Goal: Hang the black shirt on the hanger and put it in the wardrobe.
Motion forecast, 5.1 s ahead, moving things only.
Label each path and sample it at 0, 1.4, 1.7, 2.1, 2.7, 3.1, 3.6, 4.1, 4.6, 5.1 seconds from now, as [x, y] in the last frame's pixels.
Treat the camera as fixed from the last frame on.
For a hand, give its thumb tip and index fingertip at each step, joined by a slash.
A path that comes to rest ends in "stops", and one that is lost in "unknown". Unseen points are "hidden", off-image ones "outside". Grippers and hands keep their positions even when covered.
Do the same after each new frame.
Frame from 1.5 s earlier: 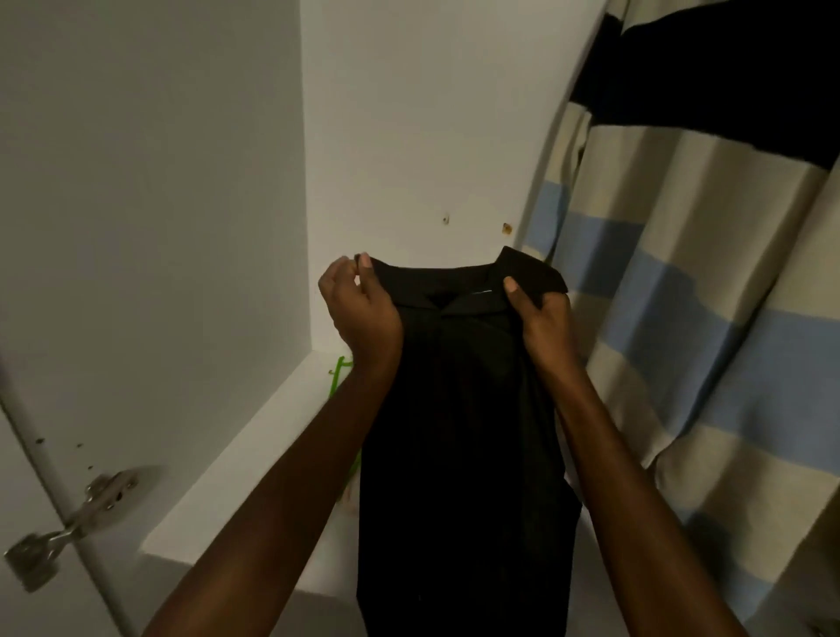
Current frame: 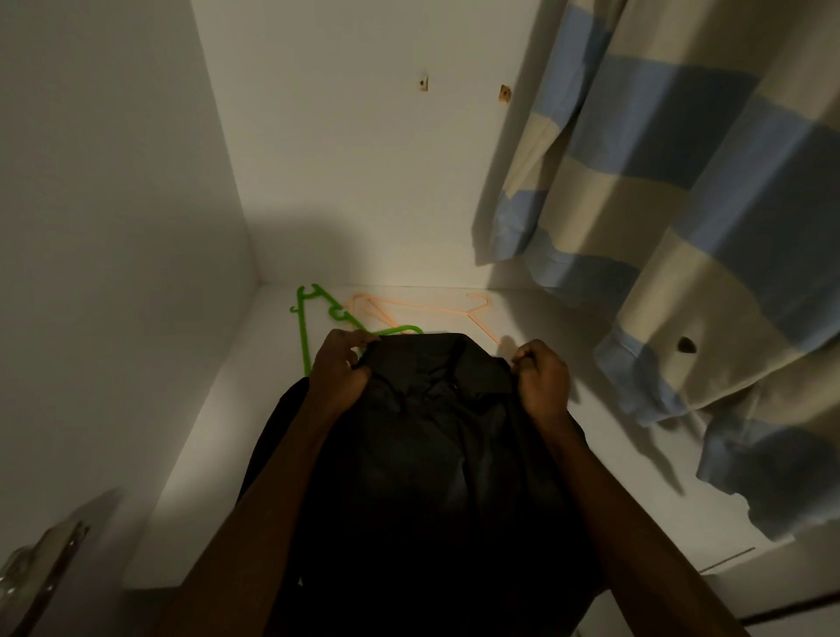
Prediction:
black shirt: [433, 486] [428, 463] [422, 466] [418, 458] [435, 444] [438, 436] [446, 447] [449, 449] [446, 450] [432, 461]
peach plastic hanger: [440, 313] [417, 231] [417, 203] [439, 221] [420, 282] [428, 293] [467, 306] [475, 322] [450, 325] [424, 354]
left hand: [358, 371]/[375, 340] [365, 366]/[380, 344] [373, 350]/[374, 331] [368, 318]/[370, 305] [370, 279]/[368, 267] [364, 282]/[374, 267] [365, 325]/[376, 307] [358, 317]/[349, 329] [391, 302]/[380, 325] [377, 321]/[371, 342]
right hand: [528, 364]/[517, 363] [462, 209]/[450, 206] [480, 178]/[455, 201] [474, 221]/[467, 239] [461, 252]/[440, 262] [473, 272]/[463, 262] [515, 303]/[509, 293] [506, 312]/[500, 306] [435, 319]/[440, 312] [439, 312]/[450, 306]

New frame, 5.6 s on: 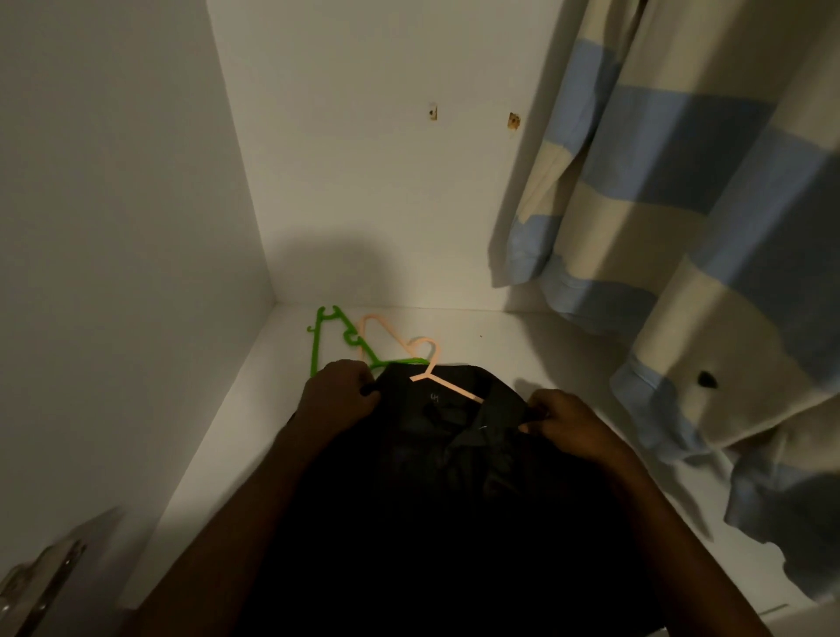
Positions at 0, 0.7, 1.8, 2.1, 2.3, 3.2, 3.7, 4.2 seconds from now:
black shirt: [446, 512] [473, 501] [456, 523] [453, 523] [455, 524] [479, 522] [478, 516] [474, 511]
peach plastic hanger: [433, 378] [466, 341] [455, 354] [442, 358] stops
left hand: [381, 388]/[369, 385] [407, 378]/[404, 367] [457, 360]/[433, 342] [424, 352]/[411, 365] [435, 432]/[430, 435] [474, 391]/[464, 396] [457, 389]/[463, 388] [469, 393]/[466, 394]
right hand: [521, 428]/[529, 418] [570, 381]/[565, 371] [528, 399]/[539, 406] [498, 406]/[513, 420] [507, 410]/[516, 412] [512, 403]/[514, 404] [499, 418]/[509, 417] [492, 415]/[511, 414]

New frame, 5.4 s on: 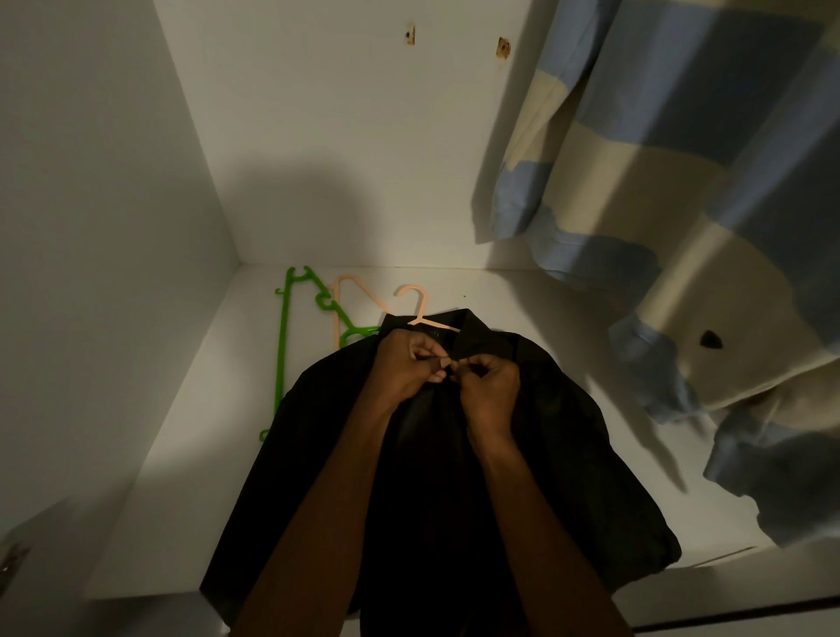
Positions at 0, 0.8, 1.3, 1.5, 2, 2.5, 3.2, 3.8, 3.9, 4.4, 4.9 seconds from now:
left hand: [445, 361]/[443, 359] [449, 359]/[443, 349] [435, 352]/[444, 347] [436, 353]/[444, 348] [434, 354]/[438, 352] [448, 359]/[441, 354] [443, 353]/[439, 343] [444, 360]/[444, 347] [442, 360]/[446, 348] [433, 349]/[449, 354] [439, 367]/[445, 360]
right hand: [457, 369]/[453, 371] [455, 364]/[450, 360] [451, 356]/[449, 360] [450, 355]/[448, 357] [450, 360]/[451, 357] [448, 365]/[452, 354] [447, 363]/[453, 351] [447, 371]/[452, 356] [445, 370]/[450, 356] [437, 373]/[450, 363] [433, 375]/[454, 371]

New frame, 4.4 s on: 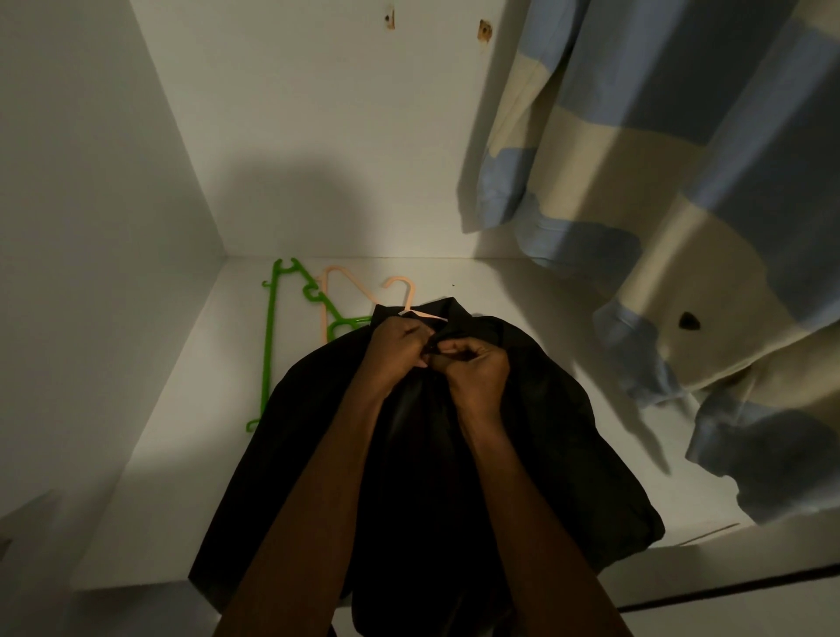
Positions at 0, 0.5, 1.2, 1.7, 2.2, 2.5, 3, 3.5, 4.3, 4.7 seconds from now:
black shirt: [425, 466] [423, 468] [428, 461] [425, 462] [423, 461] [423, 461] [425, 459] [425, 462] [435, 465] [443, 463]
left hand: [421, 338]/[436, 342] [427, 356]/[433, 348] [440, 357]/[436, 347] [443, 359]/[440, 353] [442, 352]/[441, 350] [444, 349]/[442, 346] [449, 346]/[447, 343] [437, 347]/[442, 342] [447, 354]/[444, 351] [448, 351]/[440, 351]
right hand: [424, 362]/[437, 351] [421, 363]/[441, 359] [445, 365]/[452, 359] [454, 358]/[460, 358] [457, 360]/[462, 360] [456, 361]/[461, 358] [456, 356]/[464, 355] [450, 355]/[459, 351] [452, 357]/[463, 358] [463, 366]/[468, 358]

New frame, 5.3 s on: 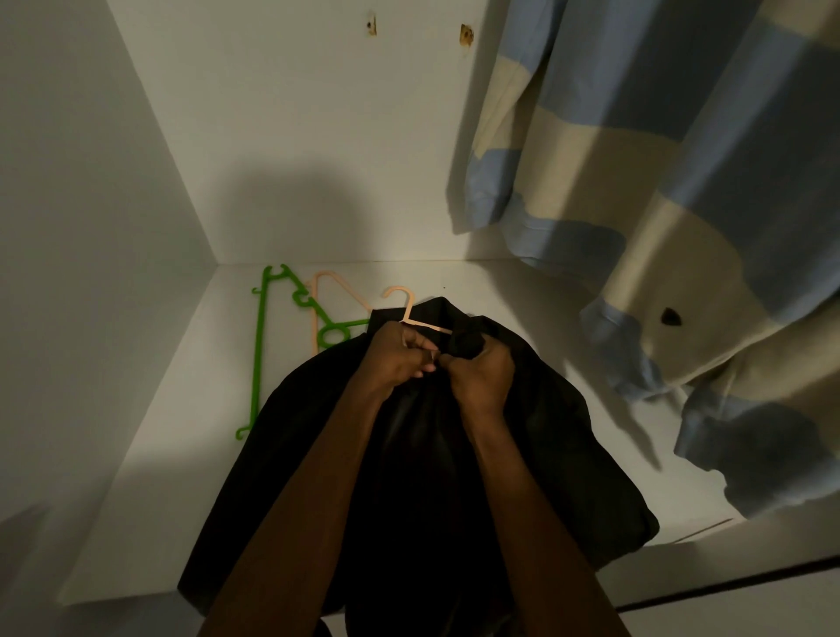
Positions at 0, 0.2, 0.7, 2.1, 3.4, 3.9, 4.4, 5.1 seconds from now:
left hand: [430, 356]/[432, 356] [433, 355]/[432, 356] [433, 354]/[432, 352] [430, 351]/[434, 350] [459, 348]/[443, 345] [429, 351]/[432, 345] [424, 342]/[428, 343] [432, 342]/[430, 339]
right hand: [432, 357]/[451, 356] [447, 358]/[460, 348] [455, 366]/[451, 358] [434, 355]/[446, 353] [454, 357]/[455, 359] [439, 357]/[462, 347] [431, 353]/[454, 346] [430, 345]/[466, 331]

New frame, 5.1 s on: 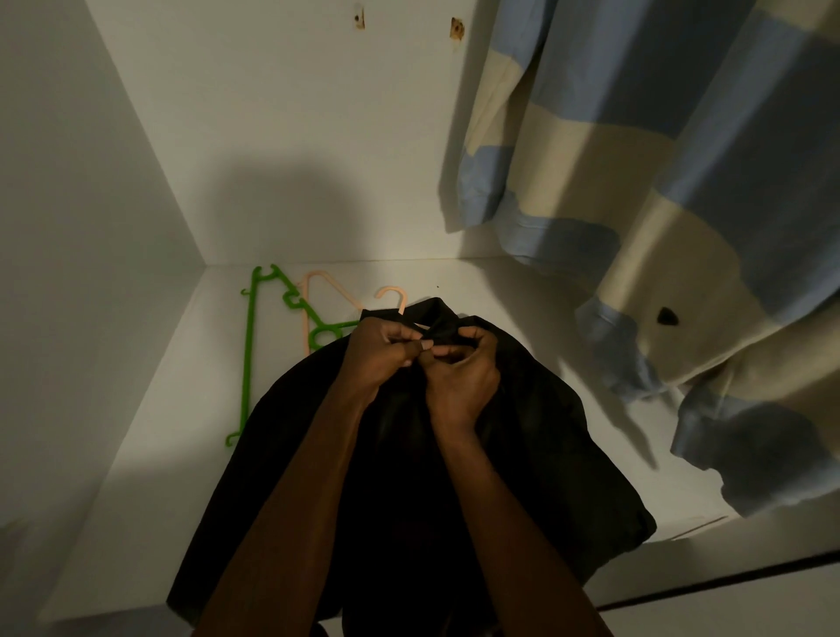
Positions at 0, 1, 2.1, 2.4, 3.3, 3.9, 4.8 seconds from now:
black shirt: [404, 469] [411, 472] [412, 471] [408, 470] [408, 472] [412, 469] [431, 467]
left hand: [426, 343]/[424, 340] [427, 348]/[423, 343] [416, 355]/[414, 357] [416, 352]/[417, 363] [421, 353]/[420, 363] [425, 355]/[420, 351] [392, 357]/[384, 348]
right hand: [424, 346]/[460, 331] [432, 351]/[433, 342] [426, 365]/[431, 350] [427, 360]/[430, 347] [424, 365]/[426, 358] [437, 357]/[437, 350] [455, 343]/[459, 320]

